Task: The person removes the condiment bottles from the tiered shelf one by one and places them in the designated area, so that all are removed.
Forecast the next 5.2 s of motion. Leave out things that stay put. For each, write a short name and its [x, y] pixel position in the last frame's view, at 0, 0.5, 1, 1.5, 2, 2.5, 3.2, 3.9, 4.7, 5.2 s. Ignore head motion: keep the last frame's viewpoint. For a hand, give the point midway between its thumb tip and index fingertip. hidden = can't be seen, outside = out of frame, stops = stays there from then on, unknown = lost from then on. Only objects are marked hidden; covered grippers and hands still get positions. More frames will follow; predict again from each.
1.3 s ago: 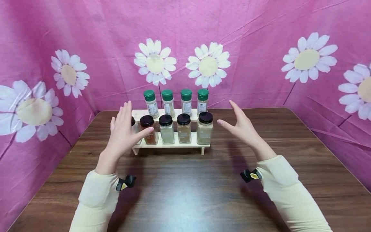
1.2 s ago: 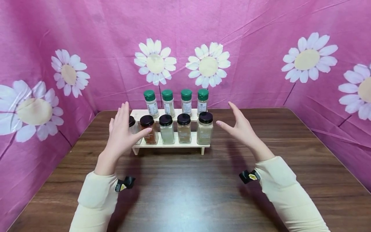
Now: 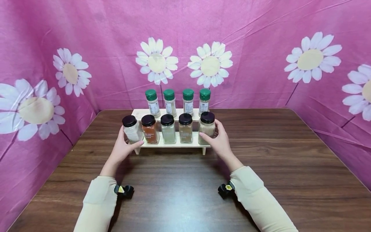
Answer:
black-lidded jar of beige spice: [207, 128] [206, 128] [207, 128] [208, 129] [217, 130] [226, 128] [219, 121] [218, 115] [215, 114] [215, 114]
left hand: [137, 132] [142, 140] stops
right hand: [210, 126] [209, 127] [210, 127] [210, 129] [219, 129] [229, 126] [223, 118] [222, 113] [219, 112] [219, 112]

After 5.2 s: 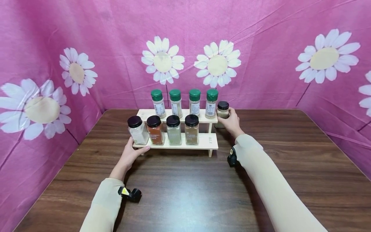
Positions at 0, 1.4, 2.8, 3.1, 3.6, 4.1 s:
right hand: [226, 113] [230, 113] [229, 121] [223, 126] [205, 129] [197, 129]

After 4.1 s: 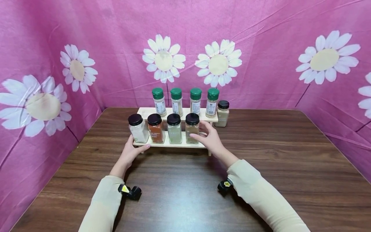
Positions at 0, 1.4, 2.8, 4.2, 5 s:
black-lidded jar of brown spice: [192, 128] [196, 132] [232, 134] [243, 122] [242, 116]
right hand: [197, 128] [199, 131] [237, 135] [250, 120] [247, 113]

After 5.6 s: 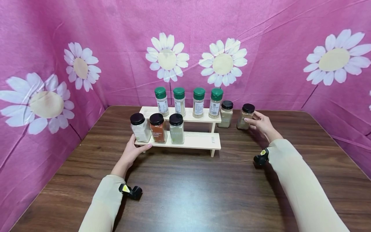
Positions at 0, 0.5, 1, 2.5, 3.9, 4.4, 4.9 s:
right hand: [252, 114] [252, 115] [252, 114] [258, 120] [241, 129] [227, 130] [210, 132]

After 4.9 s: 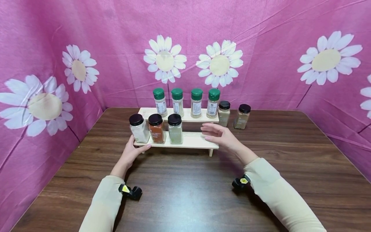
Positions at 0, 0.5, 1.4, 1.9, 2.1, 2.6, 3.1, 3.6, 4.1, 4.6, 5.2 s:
black-lidded jar of pale green spice: [175, 129] [175, 129] [175, 129] [175, 129] [175, 129] [178, 129] [188, 133] [202, 132] [222, 132] [242, 131] [255, 130]
right hand: [208, 132] [196, 131] [181, 128] [179, 128] [179, 128] [182, 128] [193, 131] [208, 130] [229, 131] [250, 132] [265, 130]

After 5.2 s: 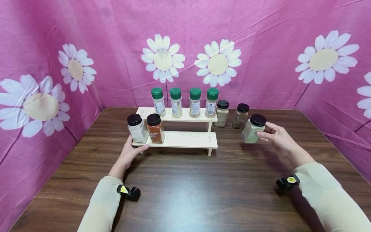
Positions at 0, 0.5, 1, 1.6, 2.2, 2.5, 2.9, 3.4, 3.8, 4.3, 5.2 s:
black-lidded jar of pale green spice: [254, 129] [261, 127] [262, 122] [263, 119] stops
right hand: [264, 129] [271, 127] [272, 121] [271, 116] [271, 117] [269, 115] [269, 116] [272, 117] [274, 119] [274, 122] [263, 126]

